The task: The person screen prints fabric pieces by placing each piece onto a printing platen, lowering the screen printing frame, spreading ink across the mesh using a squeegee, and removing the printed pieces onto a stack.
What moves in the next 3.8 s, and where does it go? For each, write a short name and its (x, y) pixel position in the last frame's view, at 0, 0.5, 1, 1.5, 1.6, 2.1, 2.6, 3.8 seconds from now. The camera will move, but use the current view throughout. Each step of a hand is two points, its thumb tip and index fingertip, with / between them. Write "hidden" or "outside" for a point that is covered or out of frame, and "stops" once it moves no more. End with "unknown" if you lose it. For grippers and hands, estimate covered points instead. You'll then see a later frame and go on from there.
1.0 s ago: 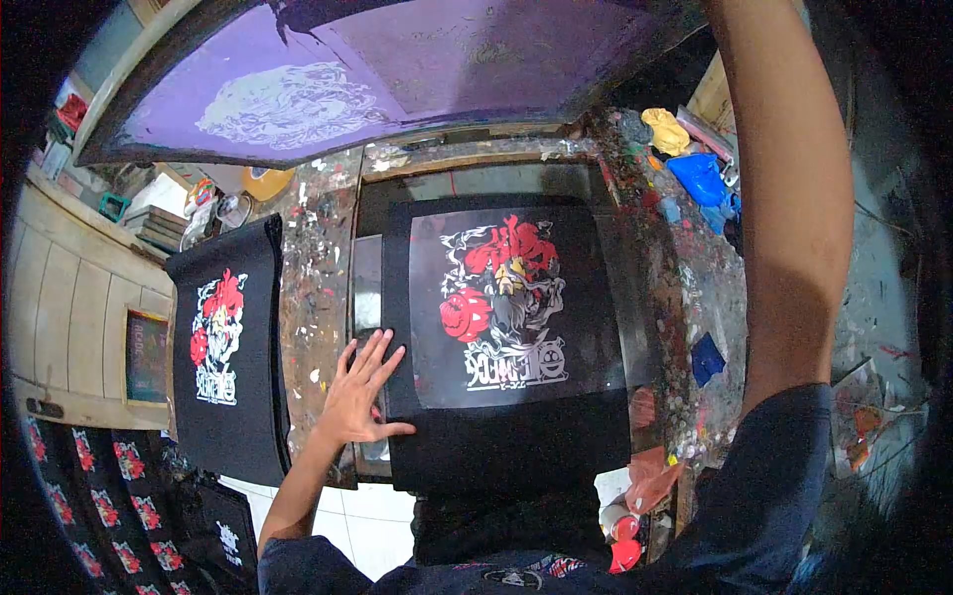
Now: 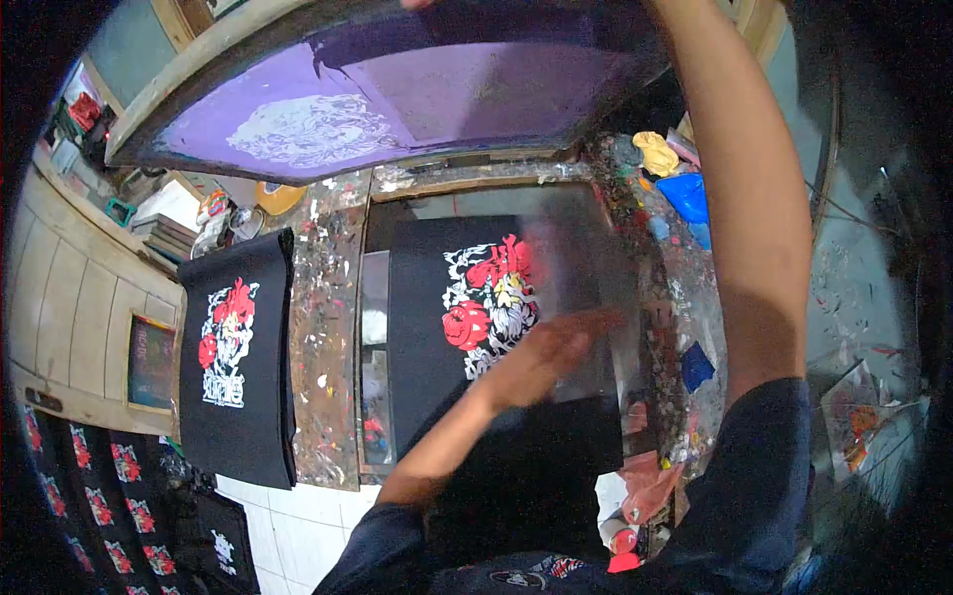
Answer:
wooden screen printing frame with purple mesh: hidden (431, 316) (437, 322) (437, 322) (437, 322) (437, 322) (437, 322) (380, 235)
wooden squeegee: hidden (511, 416) (509, 365) (510, 382) (504, 322) (494, 207) (501, 324) (487, 131)
clear plastic film sheet: (551, 319) (641, 314) stops

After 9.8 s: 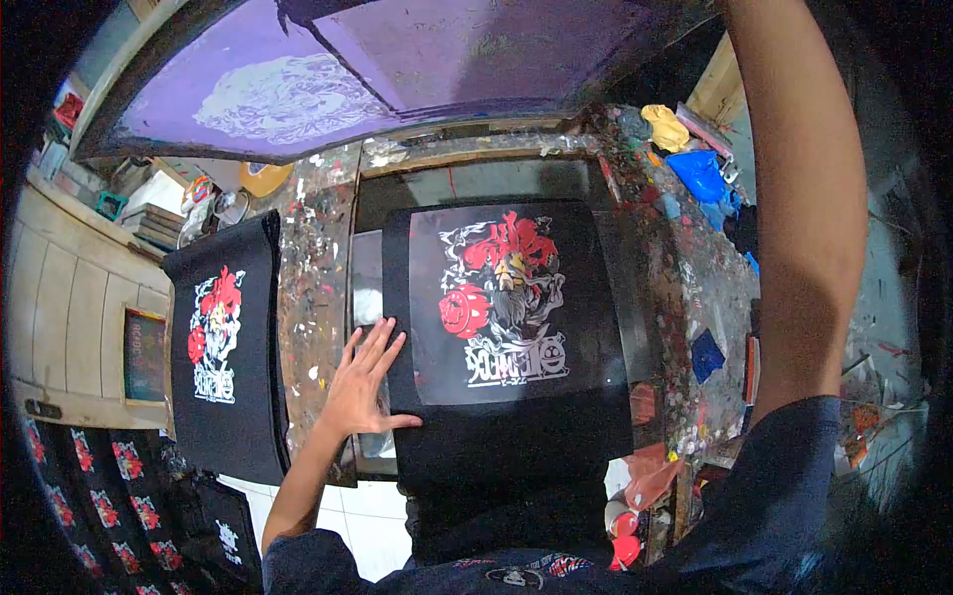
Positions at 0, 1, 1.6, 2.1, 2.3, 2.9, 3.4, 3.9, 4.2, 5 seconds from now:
wooden screen printing frame with purple mesh: hidden (398, 58) (440, 305) (432, 309) (432, 309) (432, 309) (432, 309) (441, 333) (408, 326) (372, 92)
wooden squeegee: hidden hidden (518, 412) (520, 387) (518, 400) (494, 179) (509, 351) (519, 432) (520, 394) hidden
clear plastic film sheet: (514, 303) (606, 270) (679, 284) stops
black fabric piece with skull and roses print: hidden (480, 486) (480, 486) (480, 486) (480, 486) (480, 486) (480, 486) (480, 486) (480, 486) (506, 328)

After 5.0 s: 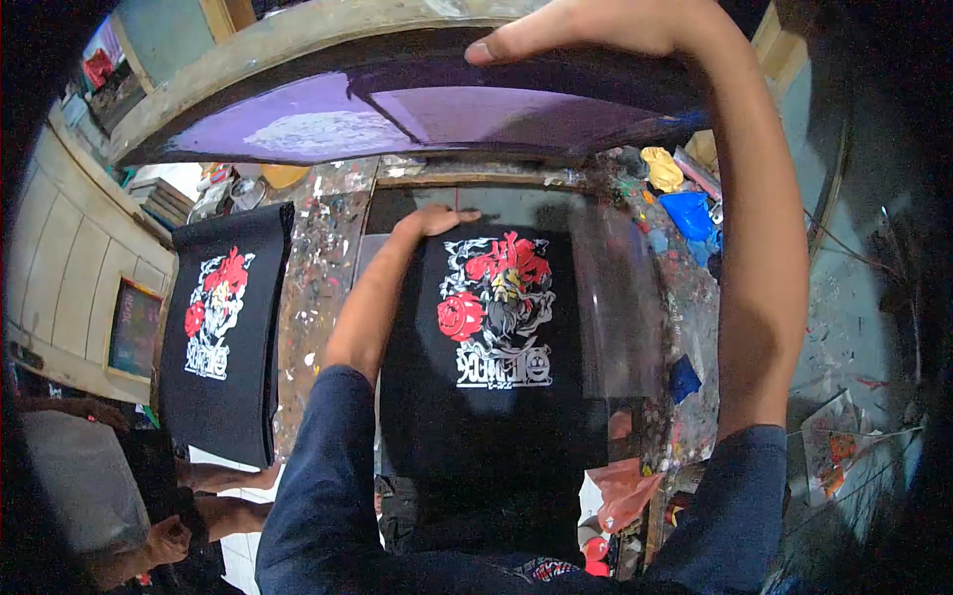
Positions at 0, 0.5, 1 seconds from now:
wooden screen printing frame with purple mesh: (417, 104) (650, 122) (721, 137)
black fabric piece with skull and roses print: (496, 339) (492, 311) (483, 326)
left hand: (481, 216)/(455, 214) (379, 211)/(361, 223) (500, 193)/(503, 163)
right hand: (502, 62)/outside (764, 115)/(755, 67) (821, 132)/(819, 93)

